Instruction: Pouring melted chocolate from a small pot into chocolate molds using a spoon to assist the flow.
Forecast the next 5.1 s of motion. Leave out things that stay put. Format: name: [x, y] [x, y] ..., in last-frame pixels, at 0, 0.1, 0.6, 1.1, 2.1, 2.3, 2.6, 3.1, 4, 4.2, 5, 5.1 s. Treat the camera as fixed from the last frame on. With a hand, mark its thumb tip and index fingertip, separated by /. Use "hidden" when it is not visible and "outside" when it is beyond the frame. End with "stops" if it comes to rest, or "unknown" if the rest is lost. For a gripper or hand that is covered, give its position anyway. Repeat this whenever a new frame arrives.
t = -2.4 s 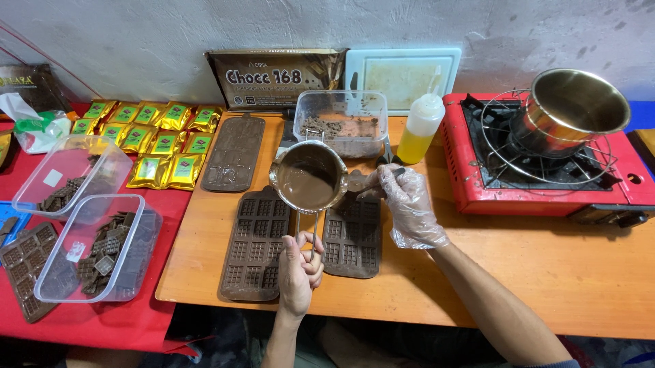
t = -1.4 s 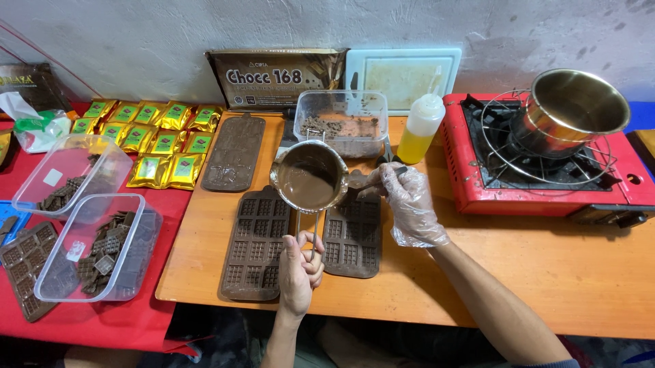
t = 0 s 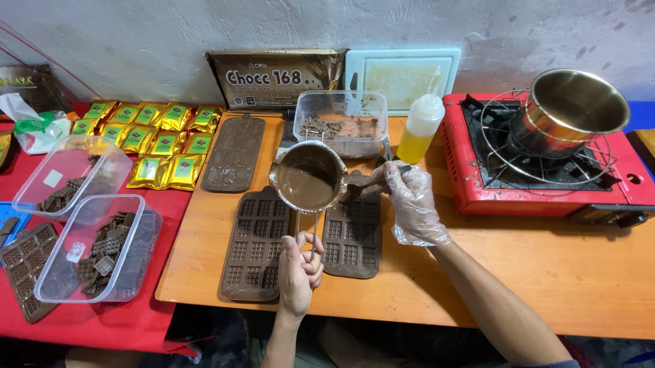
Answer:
right hand: [385, 163]/[376, 178] [385, 162]/[376, 177] [387, 162]/[378, 177] [388, 162]/[378, 177] [394, 159]/[383, 173] [391, 160]/[381, 174] [393, 160]/[383, 173] [391, 160]/[381, 174] [395, 157]/[383, 170] [396, 158]/[385, 170] [408, 150]/[398, 166] [410, 150]/[400, 164]

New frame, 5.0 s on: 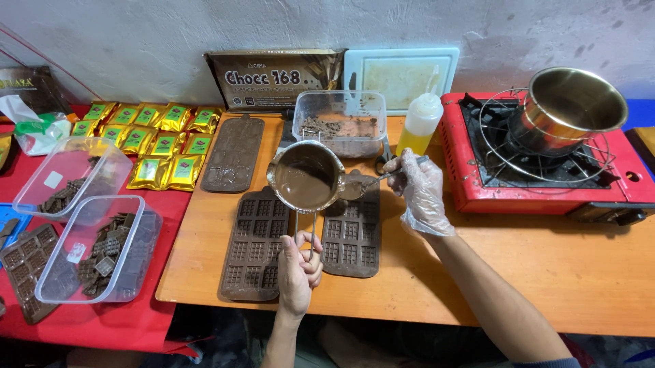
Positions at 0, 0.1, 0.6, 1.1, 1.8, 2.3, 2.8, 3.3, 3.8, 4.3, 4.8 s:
metal spoon: [376, 180] [376, 180] [400, 161] [352, 182] [353, 190] [350, 193] [384, 181] [387, 181] [381, 188] stops
right hand: [407, 150]/[397, 165] [408, 149]/[398, 163] [446, 141]/[421, 152] [373, 172]/[362, 176] [371, 168]/[356, 184] [379, 165]/[368, 180] [412, 147]/[411, 159] [416, 149]/[413, 160] [409, 151]/[403, 166] [405, 153]/[398, 170] [402, 155]/[397, 170]

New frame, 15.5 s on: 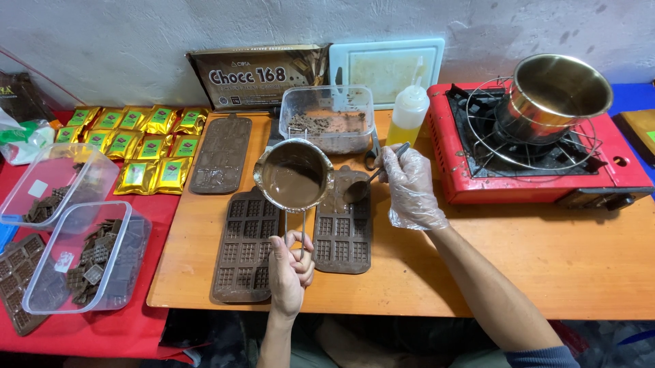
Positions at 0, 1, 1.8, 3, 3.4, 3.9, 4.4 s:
right hand: [385, 149]/[378, 160] [385, 149]/[378, 162] [386, 149]/[379, 162] [385, 151]/[377, 167] [384, 152]/[376, 169] stops

